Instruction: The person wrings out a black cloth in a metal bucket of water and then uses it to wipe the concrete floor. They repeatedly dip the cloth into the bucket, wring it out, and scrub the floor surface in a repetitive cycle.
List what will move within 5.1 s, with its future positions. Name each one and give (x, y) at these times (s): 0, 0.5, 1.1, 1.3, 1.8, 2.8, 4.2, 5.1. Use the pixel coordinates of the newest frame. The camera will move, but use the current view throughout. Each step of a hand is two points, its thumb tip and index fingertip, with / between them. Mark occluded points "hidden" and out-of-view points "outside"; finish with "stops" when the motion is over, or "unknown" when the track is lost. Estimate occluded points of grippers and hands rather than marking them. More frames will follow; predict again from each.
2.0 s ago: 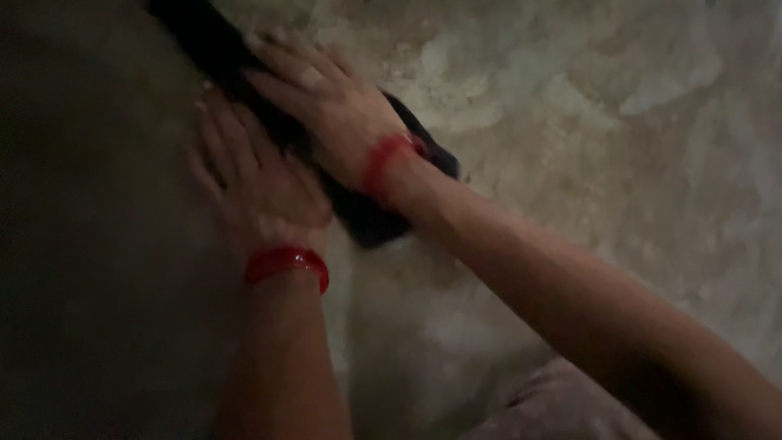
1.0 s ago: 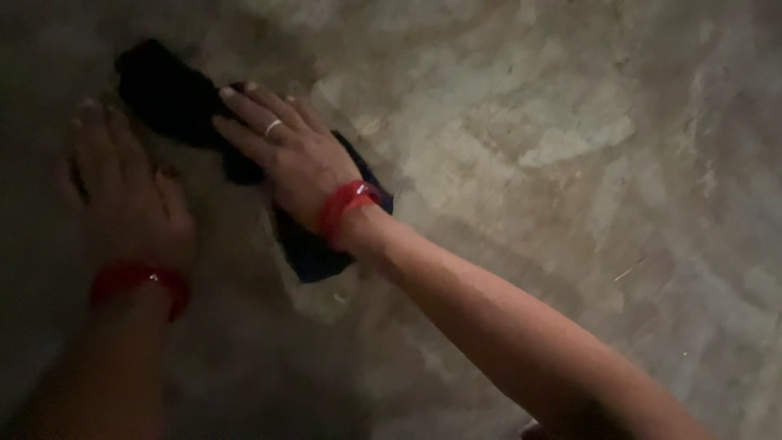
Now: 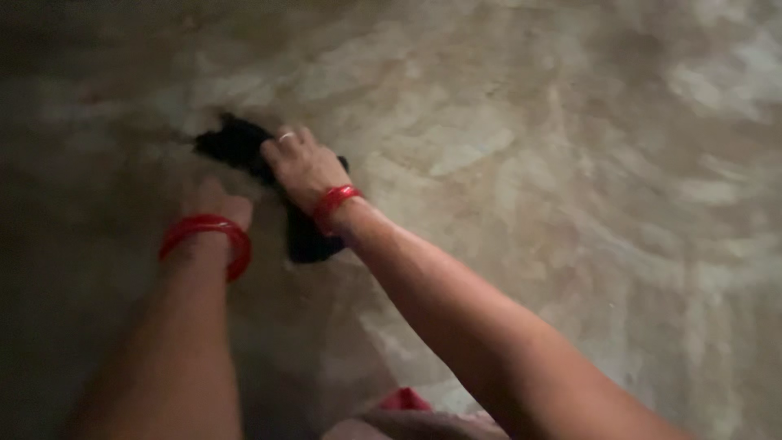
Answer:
black cloth: (269, 171) (588, 193) outside outside outside outside outside outside
left hand: (233, 202)/(210, 179) (634, 159)/(594, 163) outside outside outside outside outside outside
right hand: (284, 168)/(273, 154) (659, 123)/(623, 138) outside outside outside outside outside outside

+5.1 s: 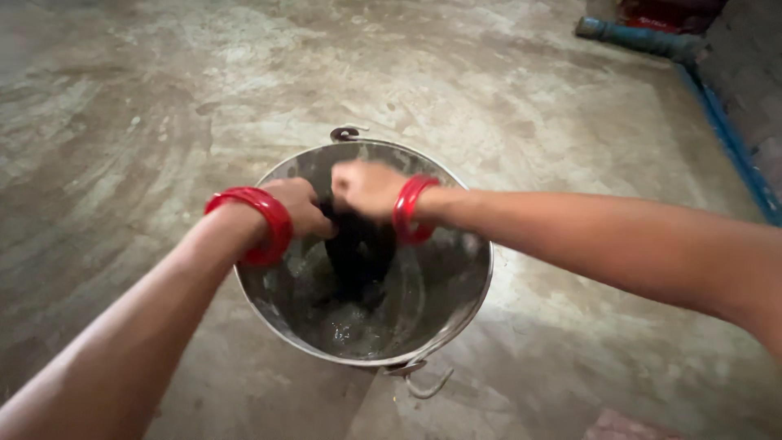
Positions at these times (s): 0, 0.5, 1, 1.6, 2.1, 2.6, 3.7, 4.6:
black cloth: (359, 247) (321, 284) (329, 158) (324, 278) (355, 159) (337, 266) (345, 247) (345, 135)
left hand: (330, 233)/(316, 220) (326, 275)/(309, 255) (334, 193)/(343, 174) (321, 280)/(311, 252) (363, 211)/(357, 202) (330, 254)/(314, 228) (319, 259)/(310, 236) (359, 174)/(357, 166)
right hand: (340, 193)/(342, 192) (342, 277)/(343, 271) (303, 72)/(301, 72) (337, 276)/(340, 272) (332, 66)/(333, 73) (347, 270)/(350, 259) (342, 233)/(331, 218) outside

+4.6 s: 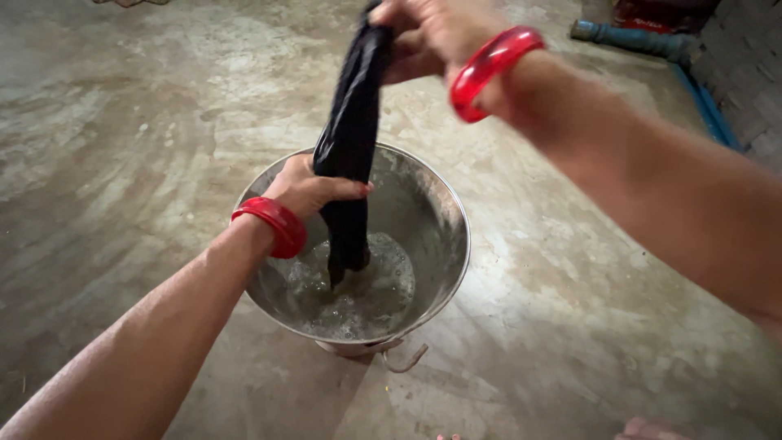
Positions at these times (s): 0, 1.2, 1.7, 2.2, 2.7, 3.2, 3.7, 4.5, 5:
black cloth: (349, 149) (339, 212) (336, 184) (358, 192) (340, 217) (353, 175) (340, 210) (344, 201) (332, 198)
left hand: (364, 187)/(361, 179) (355, 231)/(340, 180) (337, 161)/(328, 180) (333, 187)/(360, 138) (320, 233)/(317, 223) (325, 171)/(350, 138) (320, 222)/(318, 213) (325, 186)/(337, 170) (321, 209)/(312, 200)
right hand: (380, 15)/(378, 20) (344, 192)/(338, 163) (329, 221)/(324, 179) (359, 208)/(363, 219) (344, 228)/(342, 207) (348, 198)/(349, 198) (336, 234)/(346, 225) (346, 239)/(358, 219) (331, 218)/(337, 210)

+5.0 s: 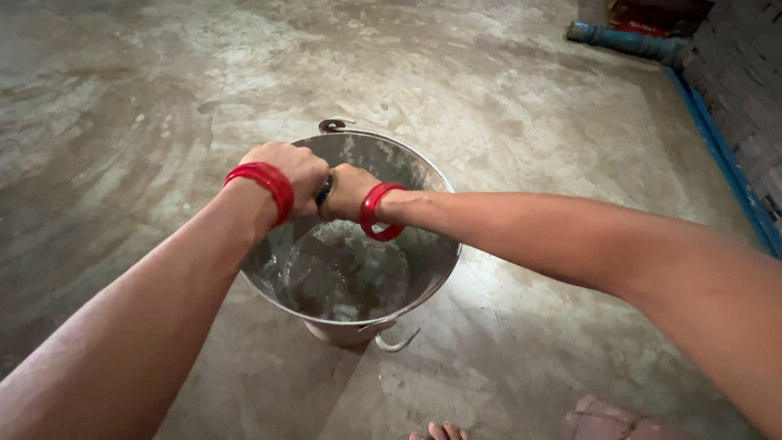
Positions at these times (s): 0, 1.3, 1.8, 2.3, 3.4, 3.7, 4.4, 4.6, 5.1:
black cloth: (324, 191) (293, 155) (266, 180) (252, 167) (428, 130) (456, 142) (235, 169) (242, 161) (240, 145)
left hand: (312, 202)/(303, 192) (267, 171)/(266, 156) (233, 194)/(239, 178) (242, 203)/(226, 200) (408, 149)/(403, 152) (439, 167)/(426, 153) (207, 158)/(204, 137) (224, 167)/(211, 157) (162, 116)/(156, 121)
right hand: (323, 211)/(329, 203) (310, 202)/(299, 135) (365, 218)/(344, 205) (381, 180)/(374, 160) (539, 133)/(542, 125) (553, 131)/(555, 121) (261, 150)/(270, 154) (268, 122)/(268, 125) (285, 116)/(298, 118)

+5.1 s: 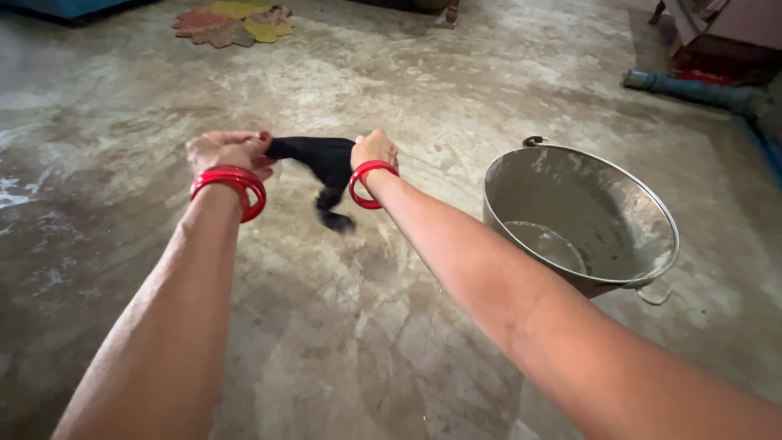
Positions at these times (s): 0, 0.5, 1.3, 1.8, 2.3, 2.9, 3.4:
black cloth: (323, 164) (311, 195) (290, 235) (303, 205) (300, 209) (282, 221) (277, 222)
left hand: (267, 134)/(259, 138) (276, 104)/(276, 125) (306, 185)/(300, 180) (281, 133)/(283, 147) (257, 127)/(271, 141) (238, 141)/(214, 164) (258, 150)/(246, 158)
right hand: (360, 139)/(370, 142) (323, 128)/(323, 134) (325, 165)/(328, 155) (322, 148)/(311, 195) (299, 161)/(300, 189) (335, 122)/(337, 121) (306, 183)/(316, 208)

